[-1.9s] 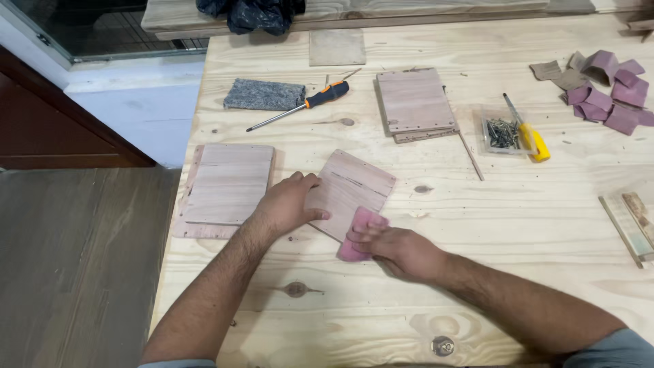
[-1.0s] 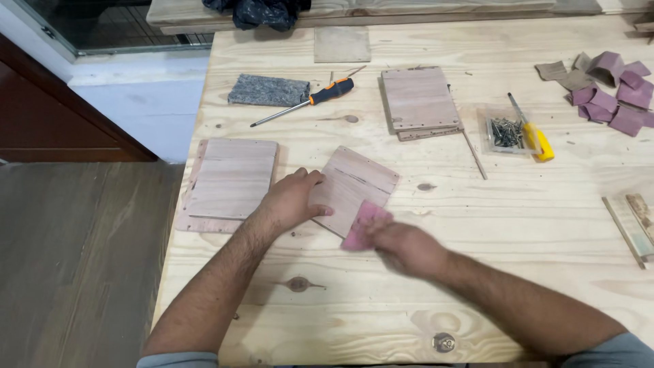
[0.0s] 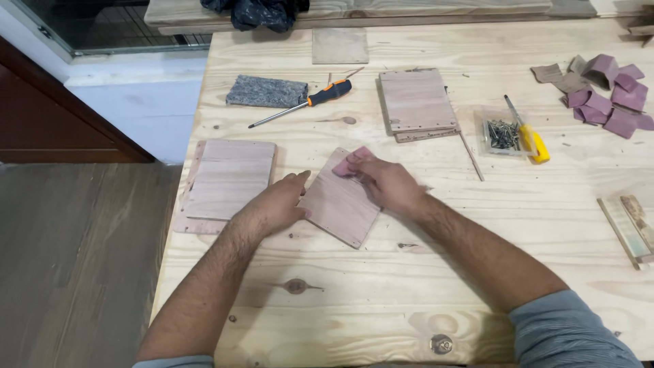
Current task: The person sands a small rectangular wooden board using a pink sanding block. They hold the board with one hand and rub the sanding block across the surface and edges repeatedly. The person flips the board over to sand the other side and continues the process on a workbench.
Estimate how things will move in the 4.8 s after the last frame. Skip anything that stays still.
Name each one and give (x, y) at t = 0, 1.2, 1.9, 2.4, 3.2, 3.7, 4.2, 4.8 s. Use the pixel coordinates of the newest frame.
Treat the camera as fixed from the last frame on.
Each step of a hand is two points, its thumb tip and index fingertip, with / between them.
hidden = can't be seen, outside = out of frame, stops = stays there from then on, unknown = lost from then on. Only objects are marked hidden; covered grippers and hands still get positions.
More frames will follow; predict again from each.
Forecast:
pink sanding pad: (355, 165) (331, 192) (375, 204) (362, 237) (383, 192) (369, 187) (340, 219) (336, 202)
left hand: (308, 214)/(306, 174) (305, 210)/(303, 170) (309, 211)/(316, 184) (308, 210)/(318, 187) (308, 211)/(318, 189) (310, 209)/(318, 187) (309, 211)/(318, 188) (306, 213)/(311, 168)
right hand: (359, 178)/(350, 170) (329, 207)/(320, 205) (389, 232)/(381, 227) (373, 257)/(357, 252) (376, 234)/(357, 229) (368, 205)/(355, 196) (349, 239)/(345, 241) (342, 217)/(330, 218)

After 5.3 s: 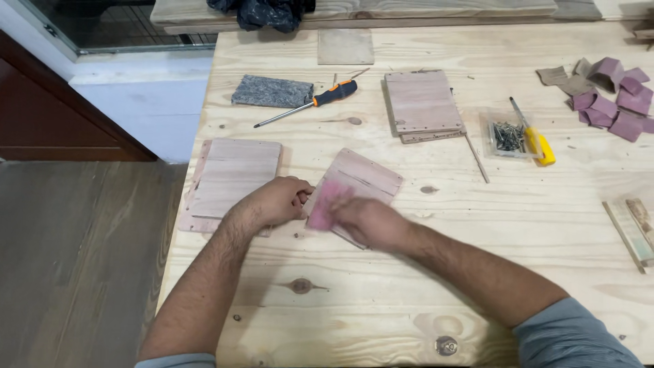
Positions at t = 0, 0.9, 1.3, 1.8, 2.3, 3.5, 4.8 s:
small rectangular wooden board: (355, 197) (355, 196) (356, 196) (356, 196) (358, 197) (363, 193) (372, 194)
pink sanding pad: (330, 206) (355, 212) (389, 192) (366, 233) (389, 193) (391, 216) (386, 208)
left hand: (303, 217)/(311, 195) (307, 214)/(323, 187) (307, 216)/(322, 188) (308, 214)/(323, 187) (320, 219)/(319, 194) (346, 225)/(337, 187) (353, 240)/(331, 184)
right hand: (337, 223)/(328, 225) (366, 233)/(355, 230) (394, 215)/(384, 212) (374, 251)/(364, 252) (390, 213)/(384, 206) (392, 233)/(386, 224) (379, 228)/(365, 208)

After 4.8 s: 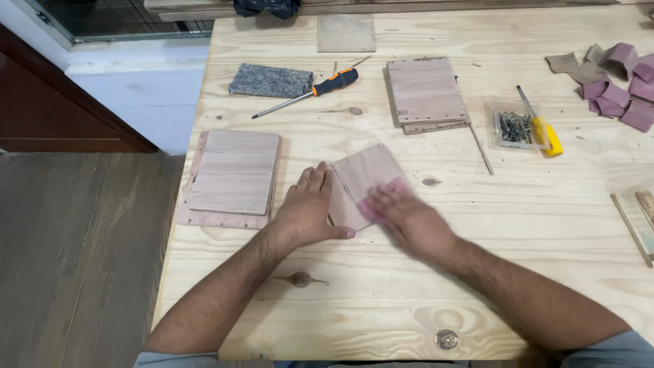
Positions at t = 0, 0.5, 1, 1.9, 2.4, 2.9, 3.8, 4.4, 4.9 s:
pink sanding pad: (384, 200) (388, 206) (390, 201) (378, 212) (398, 185) (371, 197) (346, 173) (351, 188) (401, 195)
left hand: (351, 234)/(329, 177) (358, 239)/(327, 178) (356, 241)/(327, 179) (355, 241)/(328, 178) (357, 241)/(328, 180) (357, 240)/(327, 178) (366, 243)/(324, 172) (363, 241)/(325, 173) (360, 239)/(333, 172)
right hand: (378, 221)/(363, 201) (378, 230)/(366, 209) (386, 223)/(370, 202) (373, 235)/(357, 216) (393, 203)/(381, 184) (362, 218)/(349, 200) (341, 194)/(325, 179) (349, 207)/(331, 189) (401, 217)/(388, 201)

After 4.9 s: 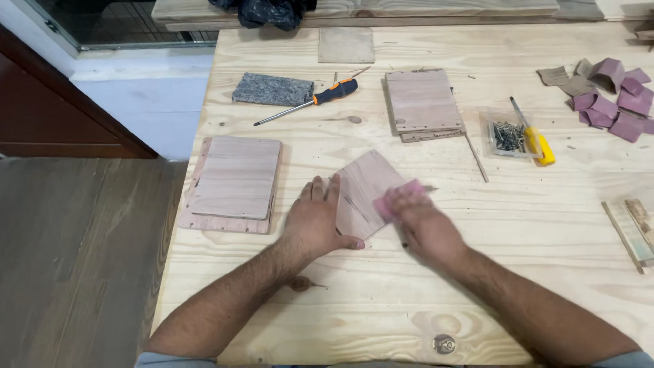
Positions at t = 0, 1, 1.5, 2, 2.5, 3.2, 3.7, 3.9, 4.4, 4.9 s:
pink sanding pad: (400, 200) (407, 205) (411, 198) (404, 200) (399, 199) (406, 198) (402, 192) (390, 195) (356, 177) (354, 160)
right hand: (400, 222)/(387, 206) (402, 229)/(392, 210) (408, 217)/(392, 198) (404, 222)/(388, 197) (395, 224)/(383, 207) (403, 218)/(390, 198) (402, 209)/(391, 190) (386, 217)/(379, 212) (354, 195)/(347, 192) (351, 169)/(336, 163)

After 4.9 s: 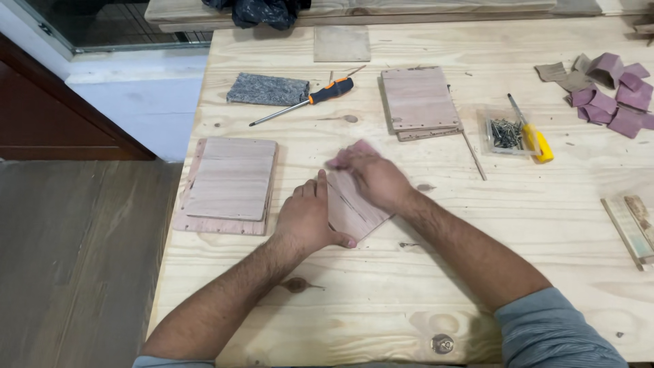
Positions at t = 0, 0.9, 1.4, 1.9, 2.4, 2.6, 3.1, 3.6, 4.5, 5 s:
pink sanding pad: (352, 158) (347, 159) (349, 158) (346, 161) (356, 167) (376, 161) (378, 209) (384, 216) (392, 207) (398, 196)
right hand: (348, 168)/(333, 162) (338, 172)/(329, 170) (345, 167)/(334, 160) (342, 172)/(330, 164) (347, 183)/(339, 180) (374, 172)/(365, 161) (381, 229)/(363, 215) (378, 236)/(368, 231) (387, 230)/(376, 219) (398, 216)/(385, 204)

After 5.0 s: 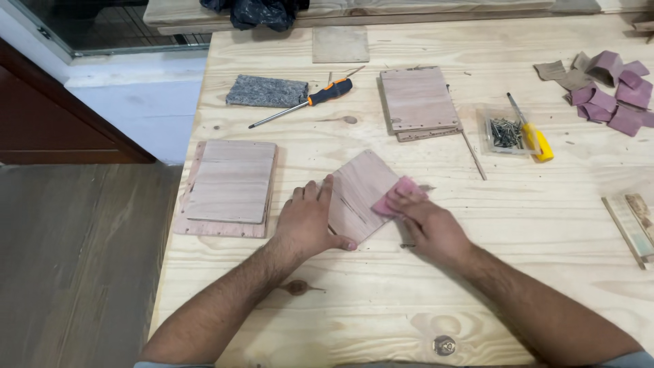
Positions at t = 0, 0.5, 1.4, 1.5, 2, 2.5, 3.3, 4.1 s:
pink sanding pad: (398, 197) (381, 221) (372, 224) (377, 209) (375, 184) (370, 157) (347, 179) (355, 168)
right hand: (398, 217)/(384, 205) (385, 240)/(370, 226) (372, 244)/(353, 232) (375, 226)/(356, 216) (376, 201)/(358, 186) (367, 168)/(355, 153) (346, 196)/(327, 184) (354, 184)/(339, 172)

